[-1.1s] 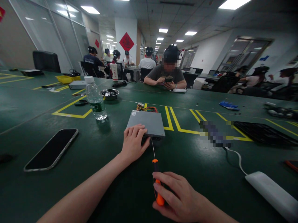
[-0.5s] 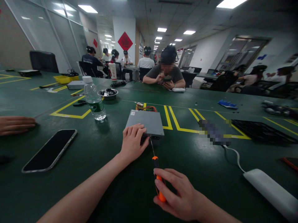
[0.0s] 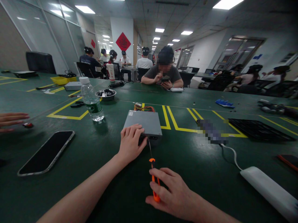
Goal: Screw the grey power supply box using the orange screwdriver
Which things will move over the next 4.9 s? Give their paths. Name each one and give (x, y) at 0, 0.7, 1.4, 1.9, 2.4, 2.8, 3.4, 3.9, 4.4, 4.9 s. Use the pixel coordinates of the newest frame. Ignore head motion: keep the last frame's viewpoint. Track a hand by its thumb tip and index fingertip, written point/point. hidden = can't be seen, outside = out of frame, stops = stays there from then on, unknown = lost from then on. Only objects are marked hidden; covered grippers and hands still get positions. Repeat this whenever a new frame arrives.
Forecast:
right hand: (149, 200)/(150, 186) (149, 202)/(145, 186) (147, 201)/(146, 190) (147, 199)/(148, 191) (148, 201)/(149, 190) (149, 199)/(149, 190) (148, 201)/(144, 184) (148, 201)/(142, 185) (147, 199)/(142, 184) (149, 199)/(145, 186)

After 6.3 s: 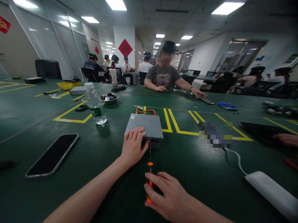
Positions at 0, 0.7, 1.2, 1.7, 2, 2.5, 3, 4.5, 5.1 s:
orange and black screwdriver: (150, 175) (149, 174) (150, 175) (149, 175) (150, 174) (150, 175) (150, 174) (151, 174) (156, 174)
right hand: (148, 201)/(145, 188) (148, 209)/(143, 188) (151, 208)/(143, 189) (148, 205)/(141, 188) (147, 205)/(147, 191) (147, 205)/(146, 191) (146, 206)/(144, 189) (151, 197)/(151, 193) (153, 177)/(156, 173)

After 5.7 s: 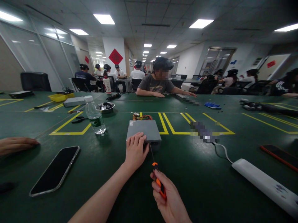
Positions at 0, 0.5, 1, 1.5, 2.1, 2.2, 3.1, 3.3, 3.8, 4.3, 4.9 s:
right hand: (156, 169)/(155, 171) (154, 169)/(155, 172) (152, 171)/(152, 173) (150, 182)/(152, 171) (156, 188)/(157, 167) (155, 188)/(156, 167) (157, 172)/(153, 175) (156, 170)/(151, 174) (157, 171)/(150, 173) (155, 170)/(150, 173) (154, 173)/(152, 175)

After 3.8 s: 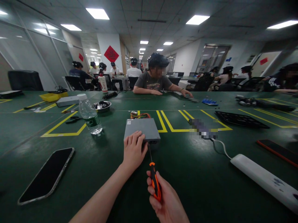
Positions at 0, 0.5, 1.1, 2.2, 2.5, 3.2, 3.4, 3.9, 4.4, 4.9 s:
orange and black screwdriver: (154, 173) (153, 173) (154, 172) (156, 172) (172, 161) (173, 167) (174, 165) (170, 168) (163, 170) (165, 170)
right hand: (157, 169)/(150, 172) (154, 169)/(150, 171) (153, 172)/(152, 173) (159, 174)/(153, 172) (175, 173)/(170, 168) (173, 175)/(170, 173) (174, 171)/(171, 168) (168, 178)/(166, 178) (162, 195)/(158, 181) (166, 202)/(162, 186)

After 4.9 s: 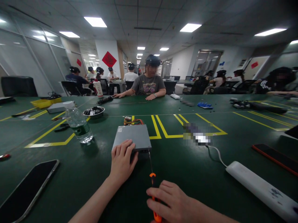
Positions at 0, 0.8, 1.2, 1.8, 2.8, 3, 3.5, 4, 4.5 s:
orange and black screwdriver: (154, 185) (154, 186) (155, 186) (153, 188) (152, 187) (154, 187) (146, 188) (144, 188) (139, 189)
right hand: outside/(150, 205) outside/(148, 205) outside/(152, 203) outside/(148, 205) outside/(149, 203) outside/(154, 205) (149, 221)/(146, 204) outside/(141, 205) outside/(135, 208)

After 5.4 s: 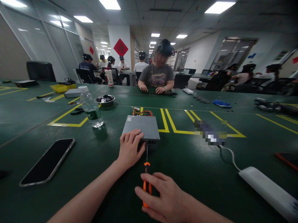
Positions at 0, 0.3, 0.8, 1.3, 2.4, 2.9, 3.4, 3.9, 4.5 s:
right hand: (144, 210)/(138, 190) (145, 207)/(146, 193) (142, 207)/(144, 196) (143, 205)/(144, 195) (138, 212)/(138, 191) (140, 204)/(140, 190) (140, 207)/(141, 188) (145, 213)/(146, 186) (141, 207)/(137, 190)

